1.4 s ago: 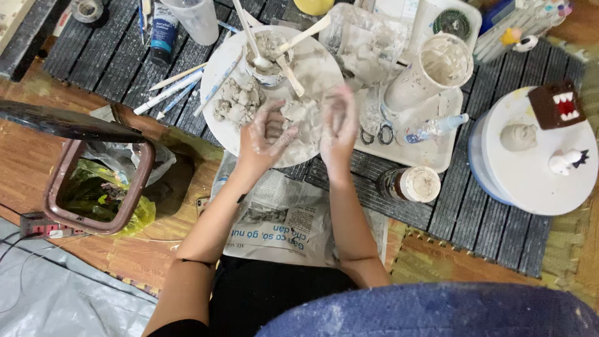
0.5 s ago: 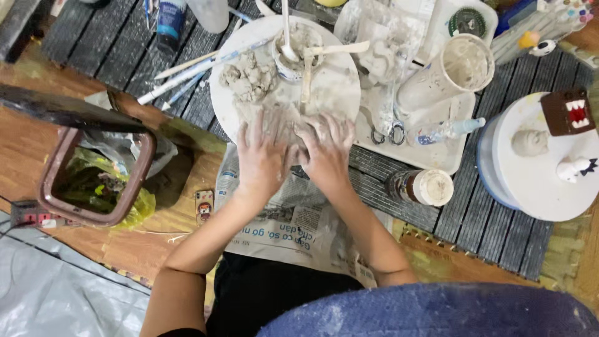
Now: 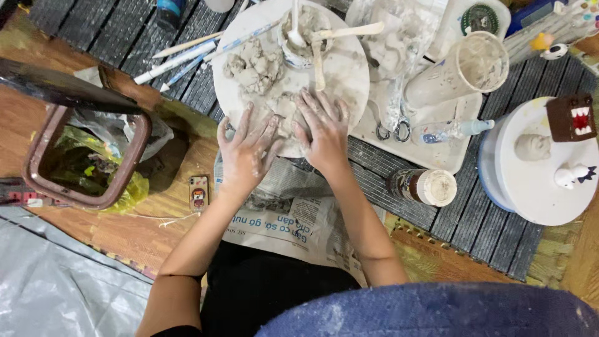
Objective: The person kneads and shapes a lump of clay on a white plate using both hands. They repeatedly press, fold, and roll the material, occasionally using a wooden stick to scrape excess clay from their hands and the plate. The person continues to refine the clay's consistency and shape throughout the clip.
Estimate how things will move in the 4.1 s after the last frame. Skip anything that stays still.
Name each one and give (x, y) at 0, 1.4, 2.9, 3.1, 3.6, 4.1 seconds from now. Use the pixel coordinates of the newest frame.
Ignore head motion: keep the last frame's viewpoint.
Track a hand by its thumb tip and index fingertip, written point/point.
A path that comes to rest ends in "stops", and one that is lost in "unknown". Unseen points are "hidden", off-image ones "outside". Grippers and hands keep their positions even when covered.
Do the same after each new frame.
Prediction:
round white turntable plate: (290, 78) (281, 73) (273, 74) (277, 75) (282, 81) (278, 65)
soft flattened lump of grey clay: (284, 117) (277, 115) (286, 120) (286, 122) (290, 117) (272, 103)
left hand: (281, 144)/(276, 120) (280, 134)/(266, 122) (301, 148)/(279, 111) (299, 145)/(279, 112) (289, 145)/(276, 118) (256, 132)/(256, 113)
right hand: (296, 124)/(300, 99) (296, 122)/(278, 105) (298, 100)/(292, 82) (295, 105)/(291, 92) (310, 133)/(310, 117) (266, 149)/(278, 111)

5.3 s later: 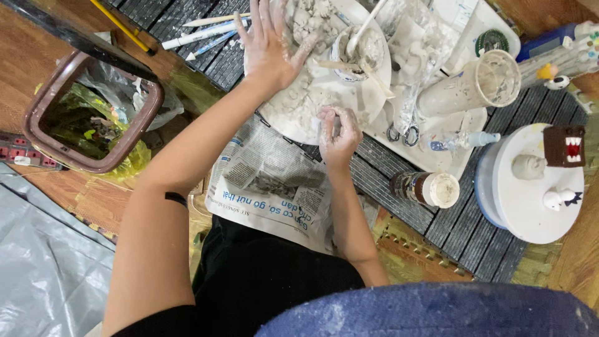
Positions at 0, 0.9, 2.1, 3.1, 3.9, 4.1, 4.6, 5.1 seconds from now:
round white turntable plate: (318, 68) (321, 74) (329, 81) stops
long white plastic spoon: (367, 22) (367, 22) (378, 18) (295, 104) (301, 126) (294, 122) (266, 14) (254, 20)
wooden sculpting knife: (376, 80) (376, 80) (473, 97) (480, 117) (438, 131) (439, 142) (426, 136) (416, 134)
left hand: (313, 40)/outside (324, 71)/(326, 37) (386, 28)/(383, 19) (296, 107)/(298, 102) (302, 129)/(306, 120) (292, 119)/(300, 116) (274, 13)/(279, 2) (260, 17)/(252, 4)
right hand: (330, 111)/(326, 110) (336, 113)/(334, 109) (434, 87)/(434, 84) (450, 136)/(446, 126) (432, 145)/(423, 136) (437, 155)/(428, 145) (428, 155)/(418, 146) (425, 155)/(414, 148)

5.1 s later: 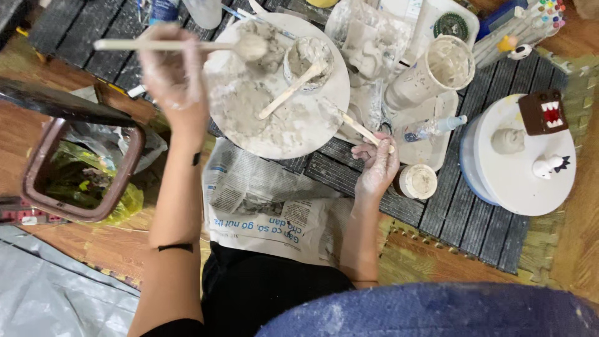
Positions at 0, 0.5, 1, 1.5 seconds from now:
soft flattened lump of grey clay: (245, 105) (245, 105) (245, 105) (252, 93)
long white plastic spoon: (185, 46) (169, 72) (208, 79) (209, 81)
wooden sculpting knife: (358, 126) (339, 126) (332, 123) (340, 125)
left hand: (186, 43)/(176, 32) (125, 79)/(140, 52) (198, 119)/(177, 79) (277, 119)/(266, 105)
right hand: (388, 143)/(378, 137) (373, 138)/(364, 134) (360, 138)/(352, 134) (368, 140)/(358, 135)

